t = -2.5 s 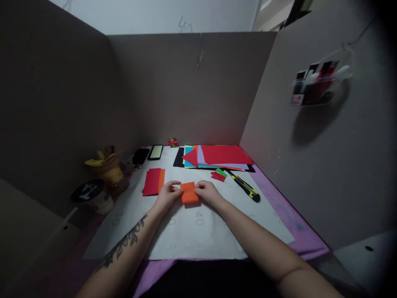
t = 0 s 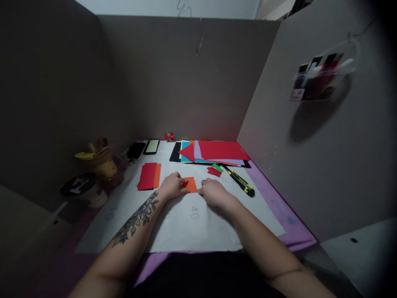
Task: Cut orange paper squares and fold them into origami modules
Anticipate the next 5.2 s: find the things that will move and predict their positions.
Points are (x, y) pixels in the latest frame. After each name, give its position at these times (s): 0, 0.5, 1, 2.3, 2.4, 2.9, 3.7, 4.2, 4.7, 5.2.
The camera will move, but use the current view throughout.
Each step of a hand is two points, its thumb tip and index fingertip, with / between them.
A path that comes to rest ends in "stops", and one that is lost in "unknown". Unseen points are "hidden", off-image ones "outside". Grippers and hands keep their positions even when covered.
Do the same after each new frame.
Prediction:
left hand: (189, 191)/(187, 183) (188, 194)/(188, 182) (189, 193)/(188, 183) (187, 186)/(184, 175) (186, 187)/(183, 179) (190, 184)/(187, 180) (191, 184)/(189, 186) stops
right hand: (205, 194)/(203, 197) (197, 197)/(195, 199) (202, 196)/(199, 198) (201, 187)/(195, 188) (201, 187)/(195, 188) (198, 180)/(200, 174) (201, 179)/(202, 182) stops

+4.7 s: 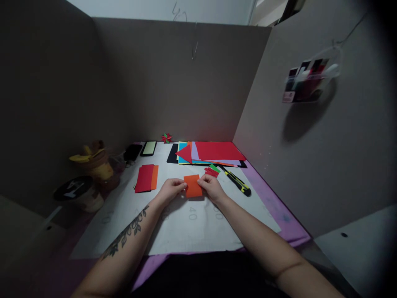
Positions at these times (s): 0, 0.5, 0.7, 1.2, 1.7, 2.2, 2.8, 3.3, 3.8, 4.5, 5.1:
orange paper sheet: (193, 186) (192, 187) (192, 187) (193, 188) (190, 181) (189, 180) (192, 177) (190, 174) (192, 180) (191, 187) (192, 188)
left hand: (189, 184)/(188, 189) (187, 185)/(188, 188) (187, 186)/(188, 189) (187, 185)/(187, 189) (185, 180)/(185, 183) (183, 178)/(182, 183) (192, 187)/(192, 185) (191, 184)/(188, 179) (191, 189)/(189, 185) (188, 183)/(187, 183) (188, 183)/(186, 183)
right hand: (197, 180)/(202, 184) (196, 181)/(201, 185) (196, 181)/(201, 186) (196, 182)/(201, 186) (190, 189)/(187, 186) (190, 188)/(191, 188) (193, 185)/(194, 186) (194, 181)/(199, 186) (196, 178)/(198, 179) (195, 182)/(197, 185) (195, 182)/(195, 183)

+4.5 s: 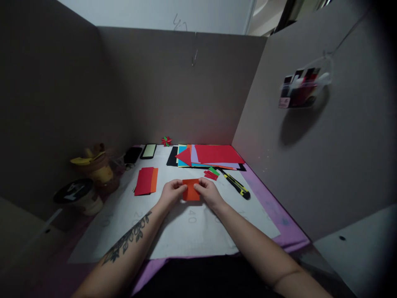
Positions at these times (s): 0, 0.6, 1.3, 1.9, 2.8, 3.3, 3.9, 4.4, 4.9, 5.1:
orange paper sheet: (191, 190) (192, 191) (193, 192) (188, 196) (186, 196) (187, 190) (189, 192) stops
right hand: (195, 185)/(196, 188) (195, 185)/(195, 186) (197, 186)/(195, 182) (200, 190)/(195, 189) (196, 200)/(186, 201) (194, 190)/(191, 192) (195, 186)/(193, 189) (198, 183)/(196, 187) (198, 185)/(195, 177) (200, 183)/(198, 177)

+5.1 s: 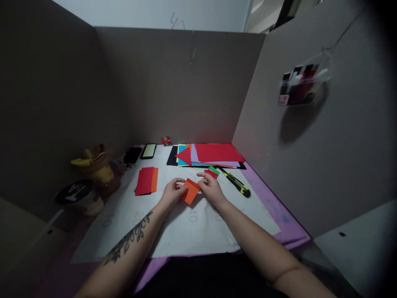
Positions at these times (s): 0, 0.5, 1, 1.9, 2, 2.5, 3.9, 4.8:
yellow and black utility knife: (236, 183) (236, 183) (233, 179) (214, 185) (215, 185) (219, 181) (223, 182) (214, 182)
left hand: (189, 187)/(185, 182) (188, 189)/(188, 185) (184, 190)/(189, 179) (189, 189)/(190, 185) (187, 190)/(189, 187) (187, 194)/(188, 187) (186, 201)/(183, 202) (185, 190)/(185, 189)
right hand: (199, 182)/(197, 176) (198, 181)/(197, 176) (220, 177)/(223, 172) (218, 187)/(208, 181) (218, 187)/(208, 182) (221, 182)/(213, 177) (193, 208)/(188, 195) (215, 185)/(207, 180)

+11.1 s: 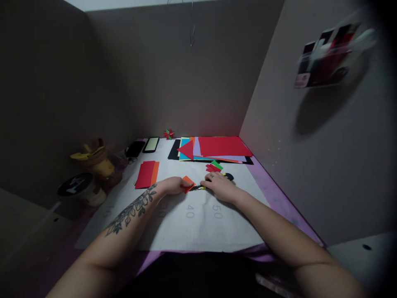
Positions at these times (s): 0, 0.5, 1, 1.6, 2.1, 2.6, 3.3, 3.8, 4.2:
orange paper sheet: (188, 184) (188, 183) (189, 183) (191, 185) (191, 187) (185, 173) (191, 186) (180, 178) (182, 185)
yellow and black utility knife: (210, 184) (203, 191) (240, 171) (248, 177) (248, 177) (248, 177) (248, 177) (248, 177) (243, 173)
right hand: (210, 187)/(201, 185) (205, 193)/(195, 191) (242, 172)/(237, 166) (197, 195)/(193, 188) (199, 196)/(196, 195) (198, 201)/(195, 196) (214, 174)/(213, 174) (205, 196)/(197, 181) (240, 174)/(240, 168)

